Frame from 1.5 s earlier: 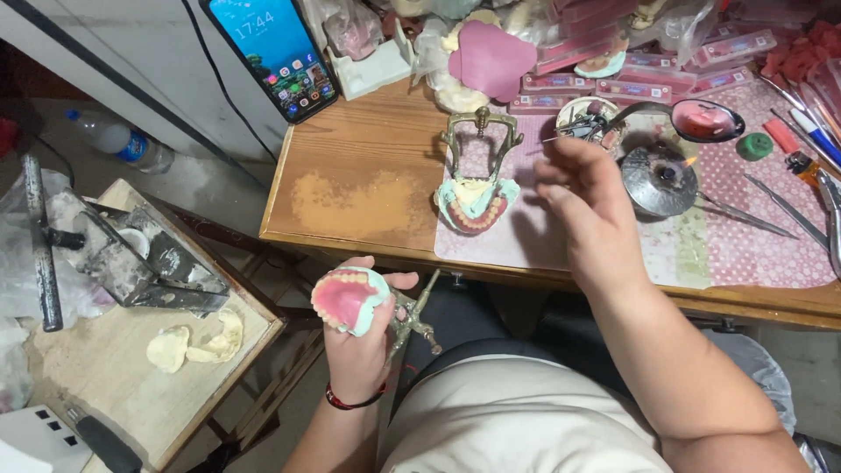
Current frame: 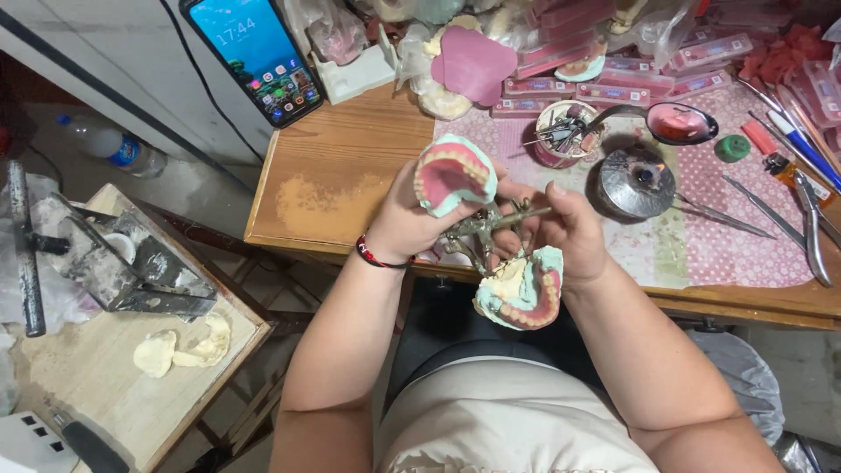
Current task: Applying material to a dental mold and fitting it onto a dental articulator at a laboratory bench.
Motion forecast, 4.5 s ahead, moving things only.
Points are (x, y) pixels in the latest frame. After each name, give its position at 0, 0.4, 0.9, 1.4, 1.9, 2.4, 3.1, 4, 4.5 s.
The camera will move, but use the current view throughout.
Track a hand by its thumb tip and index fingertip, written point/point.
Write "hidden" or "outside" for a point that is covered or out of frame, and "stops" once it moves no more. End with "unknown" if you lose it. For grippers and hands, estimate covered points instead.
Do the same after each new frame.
upper denture cast on articulator arm: (455, 180) (467, 187) (457, 188) (455, 203) (464, 214) (461, 211) (452, 223) (461, 245) (457, 242)
lower denture cast on articulator base: (519, 289) (511, 288) (510, 289) (518, 297) (520, 300) (519, 300) (521, 305) (518, 310) (516, 310)
left hand: (494, 207)/(484, 178) (507, 208)/(504, 170) (499, 207)/(489, 170) (494, 218)/(488, 187) (517, 235)/(509, 193) (511, 230)/(504, 187) (504, 238)/(493, 202) (487, 254)/(494, 208) (491, 251)/(498, 205)
right hand: (555, 187)/(496, 191) (554, 203)/(490, 194) (547, 190)/(486, 215) (551, 200)/(499, 232) (562, 206)/(505, 232) (547, 212)/(506, 228) (537, 205)/(484, 244) (520, 208)/(485, 245) (520, 209)/(492, 257)

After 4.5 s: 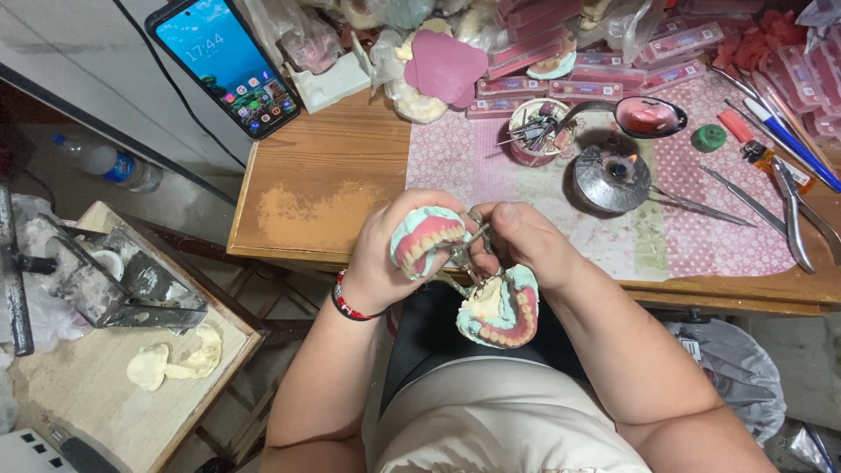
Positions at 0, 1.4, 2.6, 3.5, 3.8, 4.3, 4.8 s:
upper denture cast on articulator arm: (428, 242) (438, 221) (478, 206) (452, 192) (452, 191) (453, 185) (446, 190)
lower denture cast on articulator base: (498, 307) (454, 257) (488, 257) (465, 231) (463, 228) (462, 223) (455, 229)
left hand: (463, 249)/(467, 204) (433, 194)/(451, 174) (472, 274)/(449, 182) (448, 238)/(441, 160) (451, 239)/(442, 158) (446, 244)/(444, 151) (462, 249)/(444, 157)
right hand: (491, 207)/(468, 255) (476, 276)/(449, 217) (531, 234)/(455, 195) (465, 253)/(482, 194) (463, 249)/(483, 191) (468, 234)/(475, 191) (463, 235)/(465, 197)

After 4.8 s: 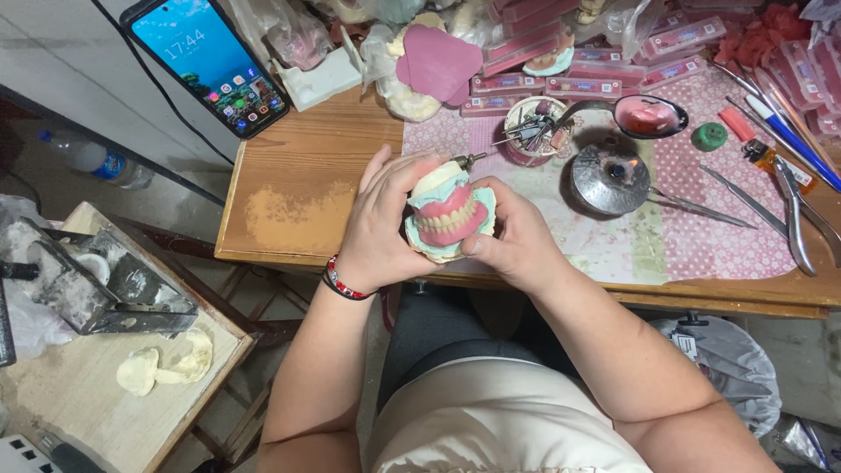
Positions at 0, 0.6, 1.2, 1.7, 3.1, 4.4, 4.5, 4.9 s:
upper denture cast on articulator arm: (442, 194) (441, 192) (448, 192) (456, 212) (436, 162) stops
lower denture cast on articulator base: (451, 234) (450, 233) (456, 234) (471, 248) (457, 216) stops
left hand: (459, 254)/(439, 160) (455, 255)/(439, 159) (443, 237)/(437, 154) (446, 254)/(463, 165) (425, 199)/(421, 131) stops
right hand: (459, 241)/(461, 200) (460, 239)/(459, 201) (449, 264)/(463, 166) (464, 271)/(471, 176) (469, 233)/(471, 222) stops

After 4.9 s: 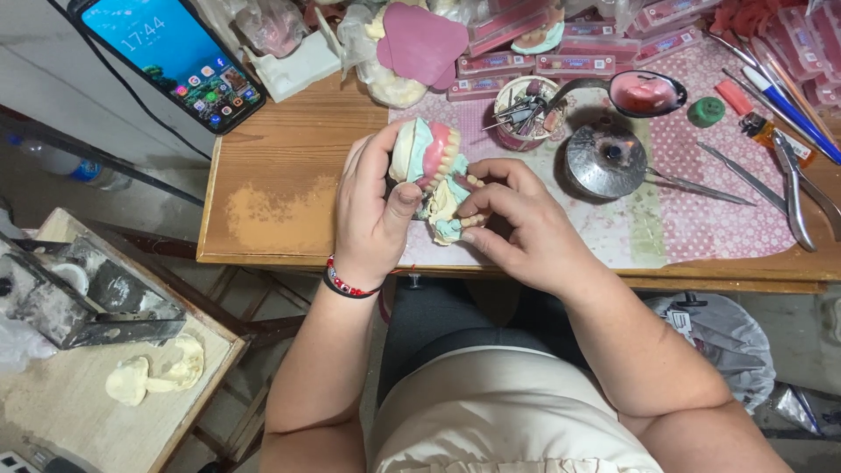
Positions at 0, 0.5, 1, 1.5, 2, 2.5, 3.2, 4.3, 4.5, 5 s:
upper denture cast on articulator arm: (423, 152) (424, 154) (417, 158) (418, 181) (465, 217) (467, 207) (468, 205) (469, 204) (470, 203) (478, 209)
lower denture cast on articulator base: (448, 208) (448, 208) (456, 209) (459, 237) (469, 259) (470, 249) (473, 249) stops
left hand: (415, 197)/(406, 122) (414, 197)/(407, 122) (400, 200)/(401, 123) (376, 225)/(427, 132) (457, 249)/(470, 174) (464, 323)/(464, 165) (485, 279)/(469, 178) (481, 271)/(476, 173) (480, 268)/(474, 172) (474, 257)/(479, 167)
right hand: (463, 231)/(463, 214) (462, 229)/(464, 219) (462, 245)/(467, 181) (463, 288)/(492, 147) (474, 301)/(481, 159) (475, 288)/(472, 164) (465, 292)/(491, 170) (456, 284)/(498, 165) (465, 289)/(498, 165) (480, 284)/(484, 155)

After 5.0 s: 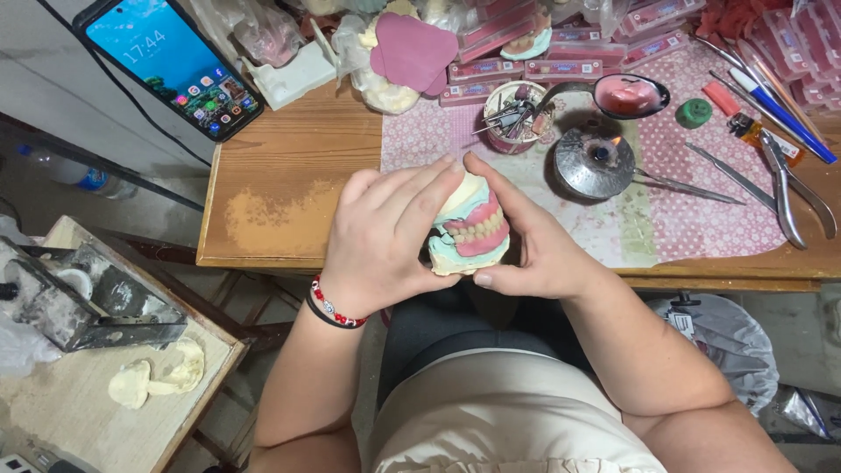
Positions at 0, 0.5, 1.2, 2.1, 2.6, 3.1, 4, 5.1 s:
upper denture cast on articulator arm: (468, 206) (480, 198) (393, 161) (379, 150) stops
lower denture cast on articulator base: (470, 247) (487, 238) (467, 210) (447, 194) stops
left hand: (466, 254)/(467, 165) (428, 249)/(470, 165) (425, 164)/(405, 108) (399, 172)/(395, 107) (411, 174)/(386, 104) (403, 175)/(390, 112) (395, 162)/(386, 127) (390, 161)/(388, 129)
right hand: (472, 280)/(474, 155) (483, 269)/(487, 153) (470, 255)/(482, 153) (414, 312)/(444, 296) (403, 312)/(408, 308) (378, 350)/(382, 338) (459, 209)/(451, 204) (458, 207)/(452, 206)

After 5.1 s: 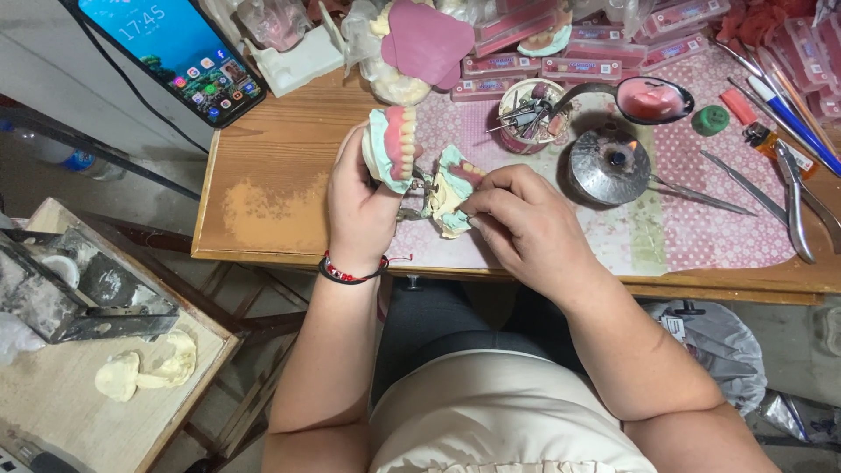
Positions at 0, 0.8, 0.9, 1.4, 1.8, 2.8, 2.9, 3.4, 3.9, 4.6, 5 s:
upper denture cast on articulator arm: (390, 148) (384, 153) (382, 152) (377, 154) (376, 157) (376, 161) (375, 161) (377, 160) (379, 159) (371, 162) (354, 180)
lower denture cast on articulator base: (452, 194) (452, 194) (452, 194) (452, 194) (452, 194) (452, 194) (452, 194) (452, 194) (452, 194) (452, 194) (481, 214)
metal wax spatula: (704, 198) (704, 198) (704, 198) (693, 196) (727, 184) (751, 151) (750, 151) (765, 149) (776, 161) (743, 163) (612, 243)
left hand: (404, 160)/(404, 126) (409, 168)/(386, 122) (411, 172)/(385, 122) (410, 174)/(395, 128) (410, 176)/(395, 131) (409, 180)/(394, 139) (409, 180)/(394, 140) (411, 176)/(397, 136) (411, 176)/(398, 137) (405, 175)/(392, 135) (395, 197)/(392, 152)
right hand: (471, 211)/(466, 210) (539, 225)/(527, 205) (558, 224)/(546, 205) (716, 205)/(711, 207) (702, 209)/(744, 162) (771, 140)/(737, 135) (769, 138)/(734, 136) (796, 139)/(763, 136) (802, 156)/(779, 152) (766, 149)/(737, 153) (648, 246)/(613, 238)

